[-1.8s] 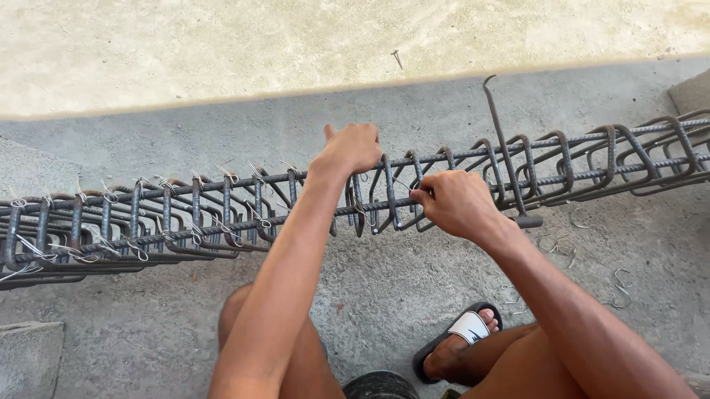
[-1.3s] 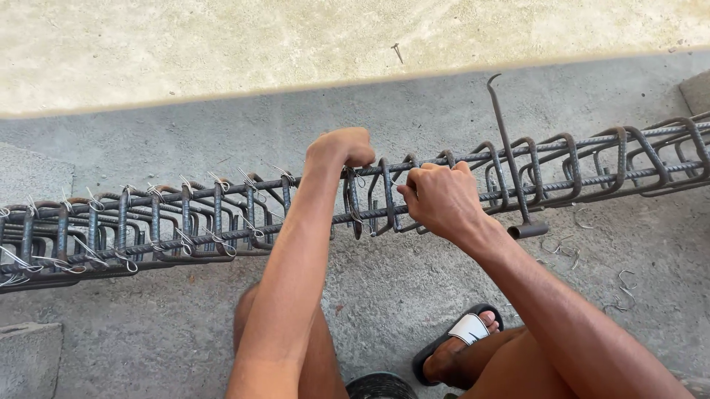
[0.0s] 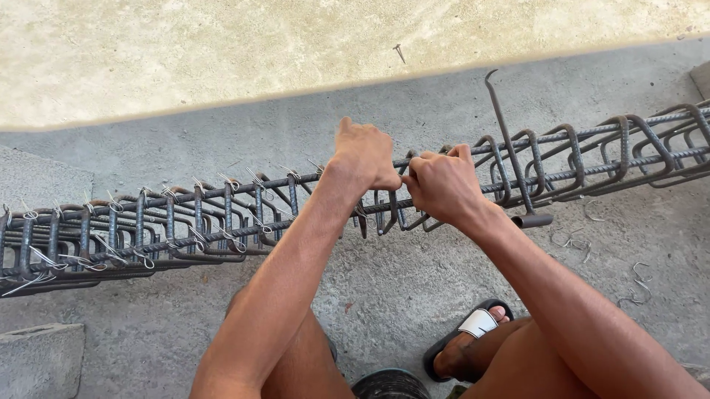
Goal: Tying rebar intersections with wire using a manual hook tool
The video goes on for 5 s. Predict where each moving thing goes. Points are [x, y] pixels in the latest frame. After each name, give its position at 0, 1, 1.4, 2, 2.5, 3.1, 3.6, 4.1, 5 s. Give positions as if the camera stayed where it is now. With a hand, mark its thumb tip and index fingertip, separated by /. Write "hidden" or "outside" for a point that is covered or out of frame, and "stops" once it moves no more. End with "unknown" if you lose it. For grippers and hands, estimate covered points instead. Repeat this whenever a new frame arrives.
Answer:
metal rebar tying hook with T-handle: [511, 152] [511, 152] [511, 152] [511, 144] [511, 143] [515, 143] [517, 141] [528, 165] [428, 235]
thin silver tie wire: [401, 174] [411, 163] [423, 171] hidden hidden hidden [380, 143] [385, 142] [388, 148]
left hand: [382, 170]/[369, 160] [407, 172]/[370, 148] [400, 162]/[375, 151] [391, 149]/[375, 150] [395, 142]/[375, 137] [384, 128]/[376, 134] [381, 132]/[376, 136] [393, 135]/[381, 138] [399, 136]/[388, 140]
right hand: [407, 175]/[420, 181] [423, 154]/[421, 171] [441, 156]/[438, 168] [496, 171]/[495, 168] [508, 179]/[515, 167] [510, 181]/[522, 160] [509, 182]/[521, 162] [556, 195]/[547, 172] [482, 261]/[456, 243]

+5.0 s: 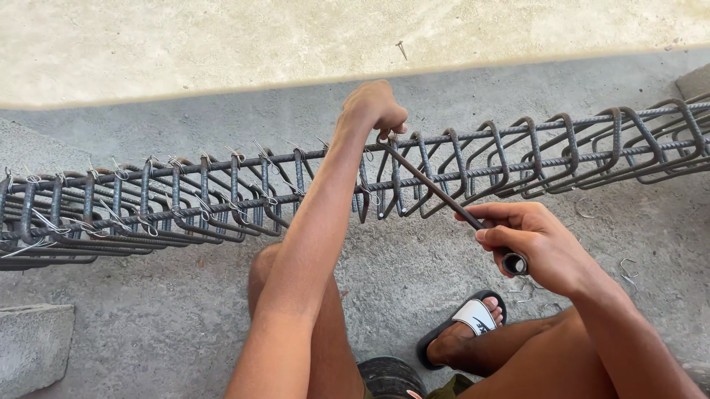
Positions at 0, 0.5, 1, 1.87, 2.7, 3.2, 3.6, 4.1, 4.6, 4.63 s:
metal rebar tying hook with T-handle: [444, 197] [444, 205] [456, 206] [453, 213] [432, 223] [435, 221] [451, 229] [480, 195] [474, 192] [472, 192]
thin silver tie wire: [390, 137] [392, 137] [394, 134] [395, 137] [395, 141] [396, 140] [400, 142] [407, 142] hidden hidden
left hand: [402, 127]/[391, 130] [405, 127]/[392, 128] [402, 123]/[390, 127] [397, 126]/[391, 133] [394, 127]/[385, 140] [403, 131]/[388, 135] [387, 128]/[384, 135] [379, 131]/[379, 146] [418, 135]/[373, 137] [415, 139]/[372, 139]
right hand: [483, 239]/[458, 224] [475, 279]/[460, 229] [512, 272]/[478, 231] [523, 267]/[477, 245] [471, 283]/[455, 269] [483, 285]/[454, 260] [495, 297]/[468, 256] [532, 255]/[501, 216] [519, 235]/[483, 199] [519, 231]/[482, 199]

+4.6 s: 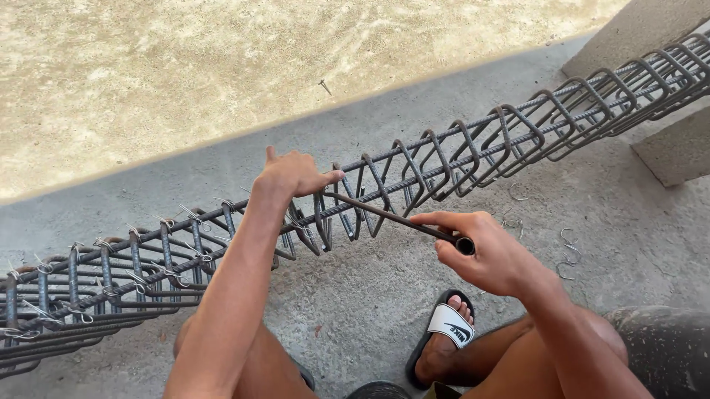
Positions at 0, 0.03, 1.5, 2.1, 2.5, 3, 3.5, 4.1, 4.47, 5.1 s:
metal rebar tying hook with T-handle: [394, 217] [392, 217] [408, 211] [410, 209] [411, 205] [401, 233] [390, 240] [381, 245] [381, 247] [387, 239]
left hand: [347, 169]/[309, 178] [346, 173]/[309, 179] [328, 166]/[313, 182] [333, 169]/[319, 180] [332, 169]/[314, 178] [335, 172]/[316, 178] [333, 169]/[318, 175] [330, 162]/[318, 172] [330, 167]/[321, 174] [336, 169]/[321, 178]
right hand: [445, 245]/[410, 219] [444, 242]/[408, 219] [464, 219]/[447, 228] [468, 213]/[450, 225] [472, 212]/[449, 215] [458, 277]/[441, 255] [422, 281]/[426, 278] [410, 293]/[399, 300] [412, 291]/[401, 295] [414, 290]/[419, 285]

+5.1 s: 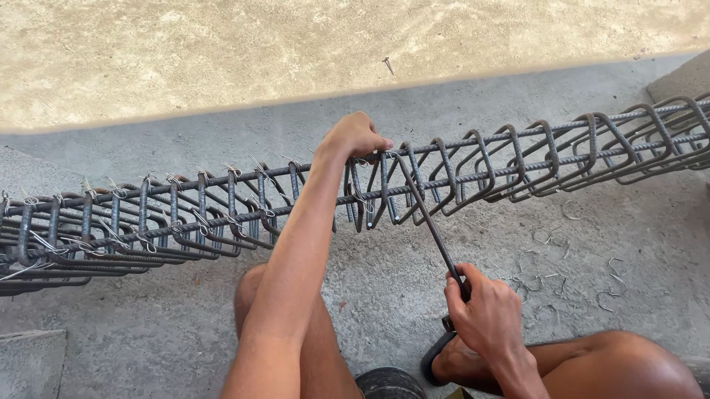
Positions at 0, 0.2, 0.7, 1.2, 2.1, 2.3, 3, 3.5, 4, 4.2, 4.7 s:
metal rebar tying hook with T-handle: [432, 226] [438, 219] [468, 174] [449, 185] [405, 168] [408, 156] [401, 150] [378, 194] [381, 186] [402, 169] [389, 192]
thin silver tie wire: [389, 152] [378, 153] hidden hidden [372, 129] stops
left hand: [391, 146]/[375, 153] [375, 143]/[372, 149] [389, 151]/[366, 151] [393, 152]/[366, 149] [374, 197]/[359, 177] [368, 203]/[351, 185] [353, 155]/[342, 163] [338, 152]/[331, 162] [337, 152]/[330, 163] [342, 156]/[332, 163] [371, 188]/[353, 161]
right hand: [451, 281]/[455, 278] [459, 267]/[460, 264] [496, 221]/[489, 220] [467, 236]/[459, 239] [426, 196]/[409, 188] [430, 187]/[414, 178] [410, 194]/[401, 185] [382, 238]/[376, 232] [383, 233]/[375, 226] [399, 209]/[391, 203] [385, 235]/[379, 230]

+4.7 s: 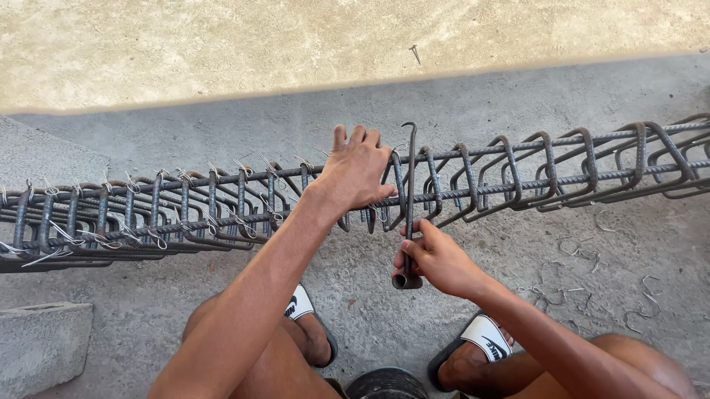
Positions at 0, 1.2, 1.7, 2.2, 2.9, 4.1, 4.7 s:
metal rebar tying hook with T-handle: [410, 199] [445, 173] [445, 172] [442, 177] [543, 150] [582, 291] [529, 313]
thin silver tie wire: [394, 152] [398, 149] [404, 156] [397, 151] [374, 169] stops
left hand: [392, 192]/[375, 162] [385, 148]/[390, 146] [397, 153]/[408, 157] [390, 143]/[394, 144] [380, 140]/[380, 128] [355, 272]/[339, 261] [359, 269]/[350, 254]
right hand: [402, 246]/[397, 238] [439, 215]/[430, 207] [439, 214]/[431, 206] [440, 218]/[432, 212] [547, 171]/[532, 166] [579, 305]/[574, 310] [554, 341]/[542, 340]

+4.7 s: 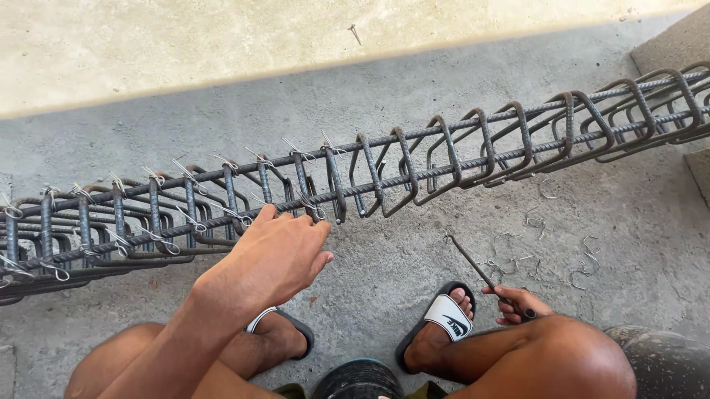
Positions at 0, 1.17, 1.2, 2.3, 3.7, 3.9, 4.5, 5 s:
metal rebar tying hook with T-handle: [484, 276] [505, 270] [506, 265] [435, 123] [420, 11] [398, 37] [341, 168] [344, 180]
left hand: [322, 256]/[312, 242] [403, 281]/[386, 286] [404, 279]/[389, 284] [350, 284]/[341, 290] [349, 283]/[340, 285] [348, 287]/[339, 285] [335, 284]/[335, 292] [330, 287]/[330, 293]
right hand: [507, 298]/[497, 298] [542, 272]/[531, 294] [543, 269]/[531, 290] [446, 156]/[448, 155] [423, 49]/[424, 50] [401, 81]/[400, 81] [346, 203]/[342, 206] [346, 209]/[342, 216]

